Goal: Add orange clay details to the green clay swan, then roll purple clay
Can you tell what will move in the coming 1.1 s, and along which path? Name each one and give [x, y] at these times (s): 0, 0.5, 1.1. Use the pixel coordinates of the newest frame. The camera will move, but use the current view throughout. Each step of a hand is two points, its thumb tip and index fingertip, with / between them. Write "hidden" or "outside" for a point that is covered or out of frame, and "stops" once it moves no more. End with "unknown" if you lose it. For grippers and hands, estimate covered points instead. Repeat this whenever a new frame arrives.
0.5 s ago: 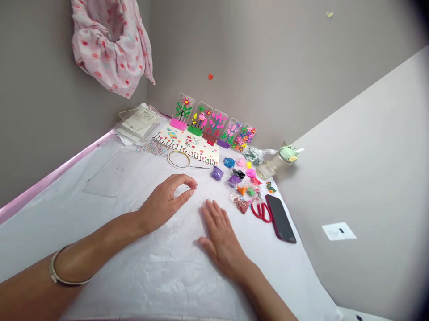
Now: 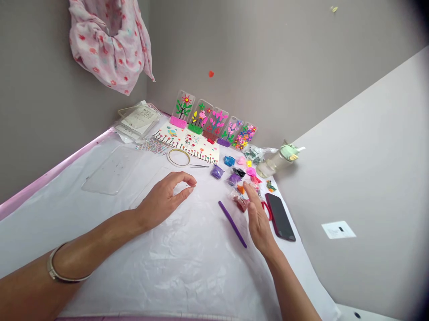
right hand: [246, 203]/[243, 185] [194, 237]/[192, 202] [202, 221]/[202, 192]

